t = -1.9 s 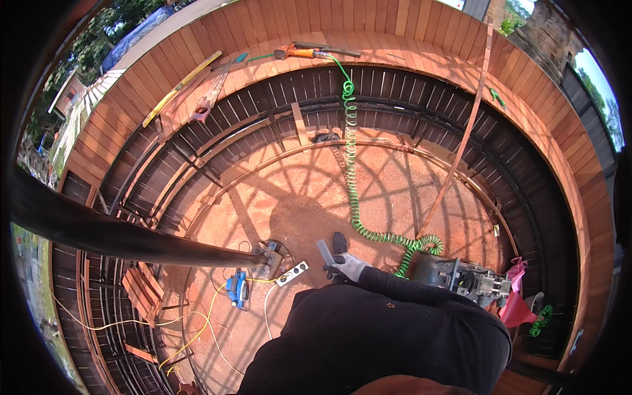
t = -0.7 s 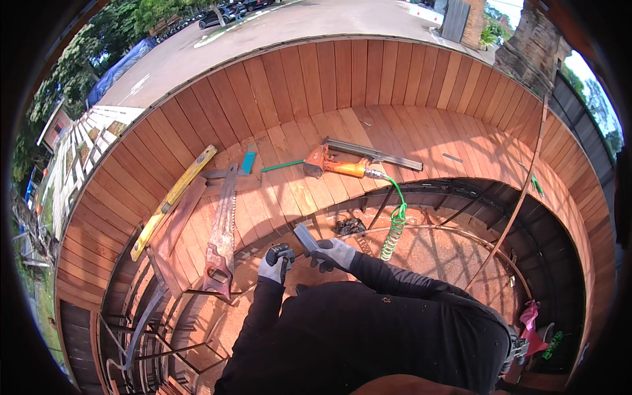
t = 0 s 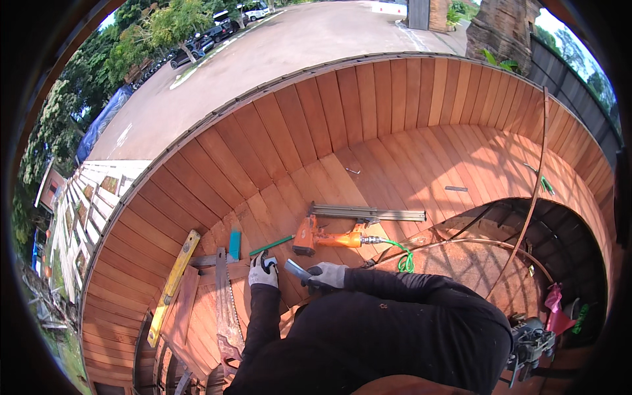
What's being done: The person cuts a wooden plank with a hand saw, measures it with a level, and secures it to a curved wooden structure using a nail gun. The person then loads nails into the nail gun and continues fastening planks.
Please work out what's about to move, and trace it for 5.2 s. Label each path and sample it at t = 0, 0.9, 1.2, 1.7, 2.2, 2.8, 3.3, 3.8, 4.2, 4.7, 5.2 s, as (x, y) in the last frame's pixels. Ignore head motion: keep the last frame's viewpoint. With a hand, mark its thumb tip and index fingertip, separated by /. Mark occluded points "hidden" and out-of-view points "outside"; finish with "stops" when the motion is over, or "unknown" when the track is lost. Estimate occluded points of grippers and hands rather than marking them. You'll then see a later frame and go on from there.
left hand: (272, 266)/(263, 252) (287, 278)/(286, 277) (280, 270)/(277, 270) (280, 271)/(280, 272) (285, 273)/(287, 269) (272, 272)/(271, 265) (287, 267)/(286, 260) (293, 272)/(296, 268) (295, 272)/(297, 270) (271, 267)/(274, 267) (284, 265)/(290, 263)
right hand: (308, 281)/(305, 284) (304, 281)/(300, 279) (303, 271)/(301, 269) (299, 271)/(295, 264) (305, 270)/(302, 270) (304, 270)/(297, 266) (305, 278)/(303, 275) (309, 273)/(305, 270) (307, 275)/(302, 273) (313, 268)/(306, 254) (339, 252)/(334, 221)

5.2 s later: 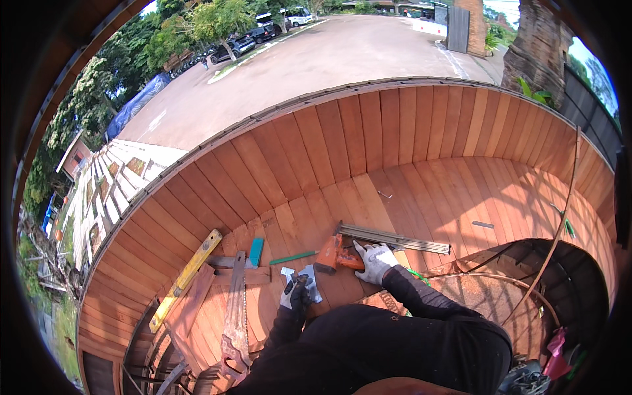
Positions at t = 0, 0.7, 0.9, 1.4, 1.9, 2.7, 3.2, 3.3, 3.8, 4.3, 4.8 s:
orange pneumatic nail gun: (348, 255) (348, 254) (348, 253) (350, 242) (441, 171) (410, 221) (404, 231) (406, 232) (403, 232) (402, 231) (398, 236)
silver nail strip: hidden hidden hidden hidden hidden (324, 221) (367, 221) (369, 222) (368, 220) (368, 217) (364, 220)
left hand: (302, 279)/(307, 278) (302, 279)/(310, 278) (301, 280)/(309, 278) (302, 279)/(310, 277) (304, 278)/(310, 279) (319, 211)/(324, 198) (368, 207)/(366, 204) (368, 208)/(364, 202) (368, 213)/(359, 207) (367, 217)/(359, 206) (366, 217)/(360, 213)
right hand: (358, 274)/(359, 242) (358, 272)/(354, 242) (358, 272)/(354, 241) (361, 262)/(360, 229) (442, 208)/(437, 188) (406, 232)/(402, 238) (396, 245)/(388, 253) (398, 243)/(389, 252) (394, 247)/(386, 253) (391, 250)/(382, 253) (389, 251)/(386, 254)

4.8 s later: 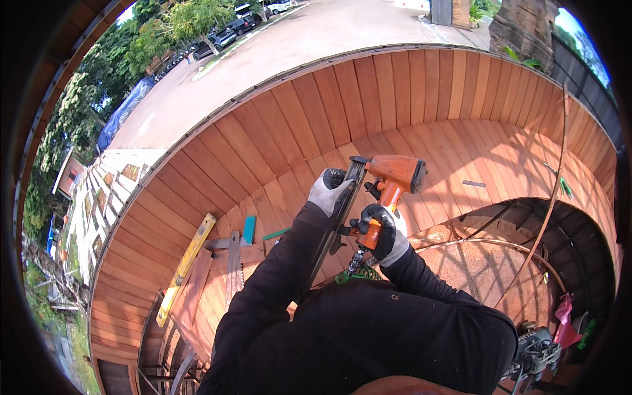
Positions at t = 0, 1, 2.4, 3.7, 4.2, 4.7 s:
orange pneumatic nail gun: (382, 195) (406, 192) (364, 193) (374, 190) (373, 192) (398, 184)
silver nail strip: (349, 185) (379, 168) (330, 183) (341, 184) (342, 184) (369, 168)
left hand: (349, 180)/(344, 178) (304, 192)/(319, 192) (323, 203)/(330, 205) (334, 200)/(340, 209) (331, 199)/(338, 206) (267, 236)/(286, 232)
right hand: (375, 211)/(371, 214) (407, 193)/(404, 193) (365, 205)/(365, 215) (368, 208)/(366, 213) (370, 204)/(370, 208) (399, 189)/(397, 196)

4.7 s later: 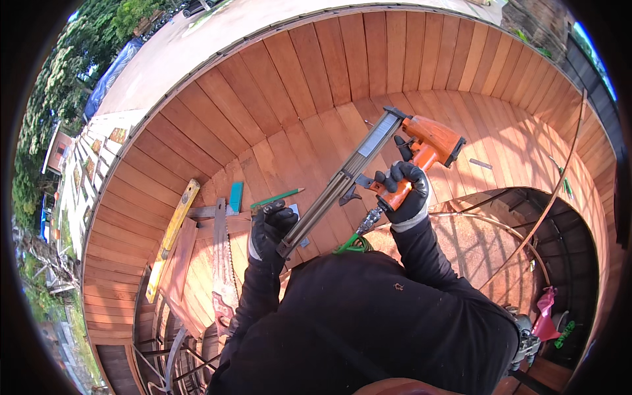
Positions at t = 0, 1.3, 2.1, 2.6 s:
orange pneumatic nail gun: (409, 158) (395, 156) stops
silver nail strip: (377, 135) (356, 138) stops
right hand: (410, 163)/(407, 170) (387, 172)/(385, 184) (384, 175)/(384, 184) (387, 176)/(380, 186)

